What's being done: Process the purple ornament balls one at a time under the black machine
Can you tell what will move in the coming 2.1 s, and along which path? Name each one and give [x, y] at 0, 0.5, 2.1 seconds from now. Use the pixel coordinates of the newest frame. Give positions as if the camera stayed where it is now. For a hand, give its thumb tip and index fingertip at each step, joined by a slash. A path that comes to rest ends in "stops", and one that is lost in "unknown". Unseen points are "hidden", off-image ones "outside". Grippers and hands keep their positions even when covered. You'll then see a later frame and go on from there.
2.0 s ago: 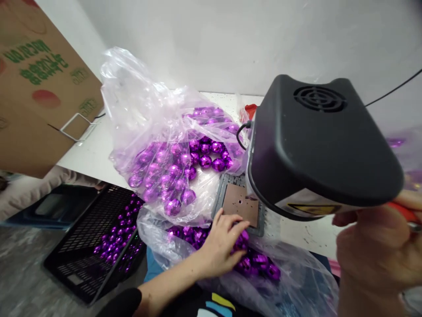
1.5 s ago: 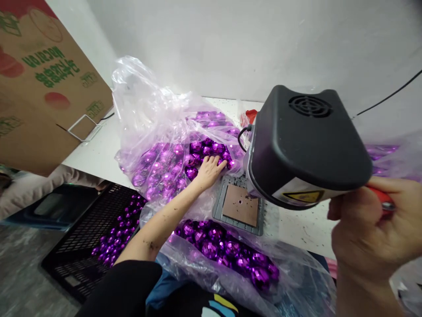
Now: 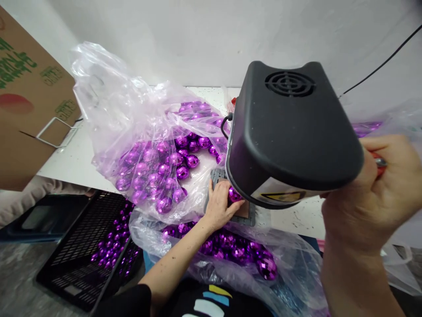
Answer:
red machine lever handle: [377, 164] [312, 234] hidden
left hand: [241, 200]/[236, 186] [243, 201]/[238, 191] [207, 173]/[208, 159]
right hand: [348, 150]/[323, 152] [286, 223]/[290, 220] unknown

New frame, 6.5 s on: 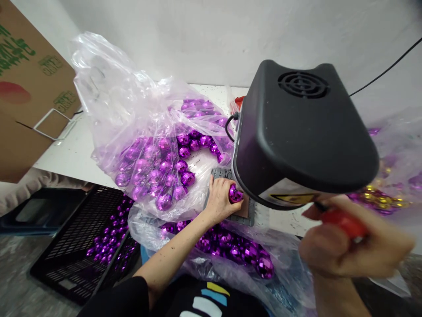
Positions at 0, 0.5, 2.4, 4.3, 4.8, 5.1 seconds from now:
red machine lever handle: [344, 225] [378, 150] [372, 149] hidden [300, 237] [280, 225]
left hand: [242, 201]/[238, 186] [235, 262]/[235, 218] [243, 200]/[238, 184] unknown
right hand: [302, 208]/[299, 196] [362, 142]/[332, 139] [366, 139]/[330, 143] unknown

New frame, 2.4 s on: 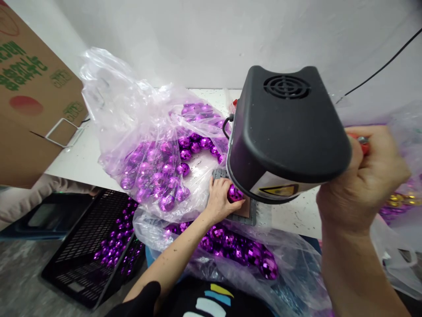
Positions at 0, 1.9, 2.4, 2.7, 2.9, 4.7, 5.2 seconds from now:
red machine lever handle: [359, 144] hidden [298, 234] [279, 222] [338, 217] hidden hidden

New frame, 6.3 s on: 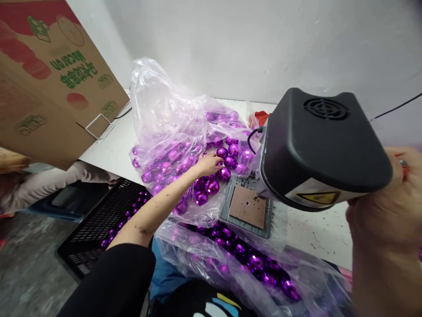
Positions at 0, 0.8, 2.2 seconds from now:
purple ornament ball: hidden [226, 192] [252, 200]
left hand: [222, 164]/[223, 162] [222, 187]/[232, 183] [255, 209]/[257, 196]
right hand: [364, 149]/[351, 158] [372, 150]/[349, 157] [374, 151]/[350, 158]

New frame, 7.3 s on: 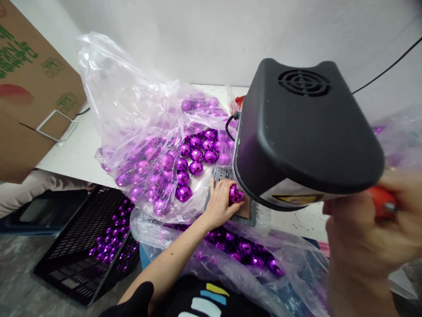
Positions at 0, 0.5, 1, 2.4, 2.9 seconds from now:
red machine lever handle: [381, 202] [318, 240] [307, 240] [388, 180] [387, 174]
purple ornament ball: [196, 168] [196, 168] [196, 168] [196, 168] [208, 184]
left hand: [241, 202]/[240, 186] [241, 203]/[240, 186] [241, 202]/[240, 186] [216, 201]/[216, 187] [210, 187]/[211, 173]
right hand: [331, 178]/[328, 186] [288, 222]/[294, 222] [280, 221]/[281, 221] [353, 160]/[333, 161] [347, 156]/[334, 158]

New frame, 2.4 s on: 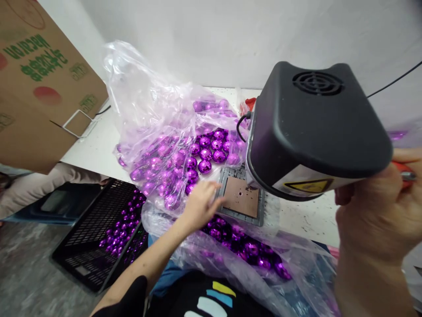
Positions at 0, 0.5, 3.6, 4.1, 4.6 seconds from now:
red machine lever handle: [402, 174] [401, 169] [296, 225] [410, 163] [399, 162]
purple ornament ball: [205, 166] [218, 181] [246, 192] [246, 237] hidden
left hand: [225, 198]/[225, 185] [220, 184]/[220, 170] [252, 201]/[249, 187] [249, 245]/[251, 222] [191, 192]/[204, 187]
right hand: [366, 155]/[347, 158] [360, 151]/[347, 155] [282, 213]/[281, 212] [374, 145]/[347, 141] [381, 147]/[350, 144]

